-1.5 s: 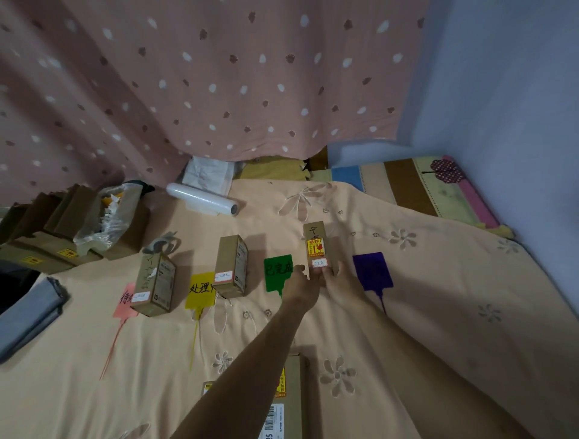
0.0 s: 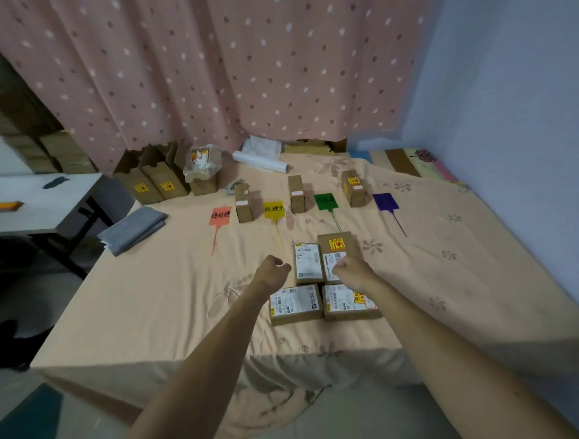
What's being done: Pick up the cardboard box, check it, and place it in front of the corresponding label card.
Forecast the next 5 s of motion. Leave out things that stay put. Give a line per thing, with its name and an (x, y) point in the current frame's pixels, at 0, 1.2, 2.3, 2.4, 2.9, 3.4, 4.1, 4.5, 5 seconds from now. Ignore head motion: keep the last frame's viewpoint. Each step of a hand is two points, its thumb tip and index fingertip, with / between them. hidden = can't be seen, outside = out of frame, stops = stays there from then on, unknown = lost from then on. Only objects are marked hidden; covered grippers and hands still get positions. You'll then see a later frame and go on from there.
cardboard box with fragile sticker on its narrow side: (295, 303) (289, 289) (351, 191) (354, 192) (368, 186) (366, 181) (383, 193) (344, 199) (305, 199)
left hand: (289, 265)/(283, 267) (273, 294)/(270, 300) (338, 205)/(351, 204) (340, 206)/(353, 203) (352, 207)/(355, 193) (349, 206)/(365, 191) (368, 219)/(379, 208) (336, 219)/(340, 210) (298, 212)/(307, 205)
right hand: (340, 271)/(345, 276) (308, 282)/(305, 282) (348, 224)/(376, 203) (351, 222)/(379, 204) (361, 220)/(387, 202) (355, 233)/(384, 203) (374, 234)/(392, 212) (347, 221)/(349, 215) (313, 212)/(311, 216)

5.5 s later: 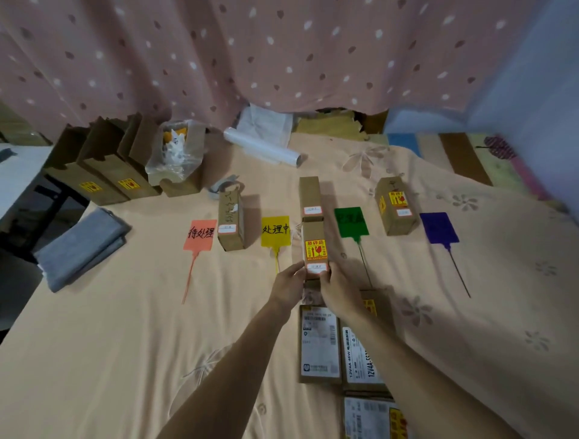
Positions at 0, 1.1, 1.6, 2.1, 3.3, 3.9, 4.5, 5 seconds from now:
cardboard box with white shipping label and handwritten number: (319, 343) (319, 343) (319, 343) (314, 340) (368, 330) (457, 401) (396, 438) outside
left hand: (305, 273)/(316, 265) (294, 348)/(293, 343) (290, 404)/(289, 386) (309, 396)/(313, 380) outside outside outside unknown
right hand: (324, 269)/(322, 267) (343, 342)/(344, 343) (342, 386)/(353, 397) (327, 373)/(329, 382) outside outside outside outside

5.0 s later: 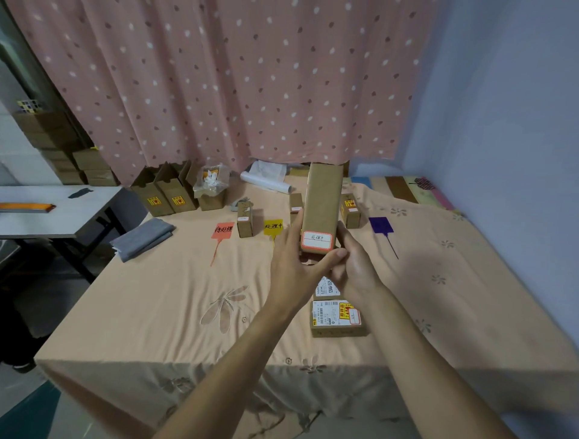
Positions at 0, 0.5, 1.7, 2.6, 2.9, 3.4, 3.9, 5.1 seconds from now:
cardboard box with white shipping label and handwritten number: (321, 208) (303, 239) (298, 260) stops
larger flat cardboard box with barcode label and fragile sticker: (327, 286) (327, 286) (327, 286) (327, 286) (327, 286) (332, 277) (344, 269) (359, 231)
left hand: (344, 247)/(309, 210) (292, 254)/(298, 243) (295, 265)/(290, 264) (293, 283)/(295, 300) (308, 292)/(310, 302) (317, 292)/(321, 299) (332, 266)/(334, 275) (374, 282)/(340, 268)
right hand: (341, 226)/(318, 224) (321, 248)/(300, 261) (308, 266)/(301, 275) (338, 258)/(335, 265) (348, 272)/(348, 281) (347, 286)/(344, 297) (366, 270)/(361, 270) (364, 266)/(346, 265)

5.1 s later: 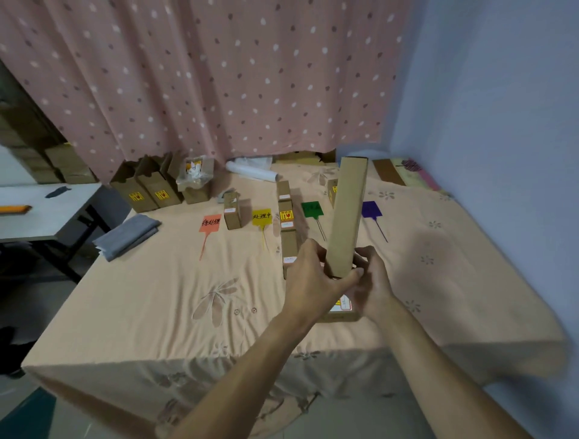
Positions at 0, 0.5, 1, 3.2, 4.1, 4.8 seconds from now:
larger flat cardboard box with barcode label and fragile sticker: (346, 217) (320, 202) (309, 204) (395, 189) stops
left hand: (361, 268)/(327, 257) (304, 236)/(318, 237) (301, 235)/(326, 238) (404, 197)/(407, 201) (402, 188)/(396, 197) (324, 222)/(322, 227)
right hand: (352, 253)/(334, 252) (325, 239)/(339, 233) (306, 254)/(331, 233) (403, 202)/(407, 199) (408, 194)/(425, 197) (356, 215)/(364, 231)

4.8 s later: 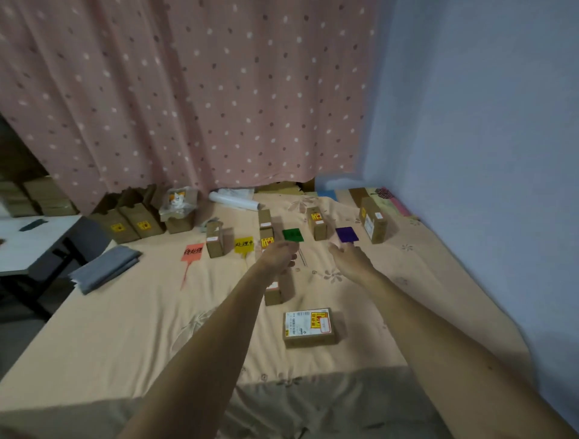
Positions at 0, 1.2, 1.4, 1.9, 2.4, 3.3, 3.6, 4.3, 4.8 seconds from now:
cardboard box with fragile sticker over its shipping label: (308, 327) (317, 316) (322, 311) (346, 254) (386, 235) (372, 253) (346, 251) (411, 221) (410, 223)
left hand: (299, 247)/(298, 252) (294, 341)/(295, 337) (295, 325)/(297, 330) (292, 256)/(284, 250) (314, 233)/(315, 231) (315, 249)/(312, 240) (325, 262)/(316, 247) (380, 257)/(378, 255) (394, 254)/(395, 259)
right hand: (329, 240)/(338, 255) (328, 330)/(328, 334) (332, 307)/(334, 319) (337, 258)/(337, 260) (333, 253)/(333, 249) (341, 265)/(339, 258) (343, 268)/(343, 265) (399, 256)/(399, 257) (399, 255)/(398, 260)

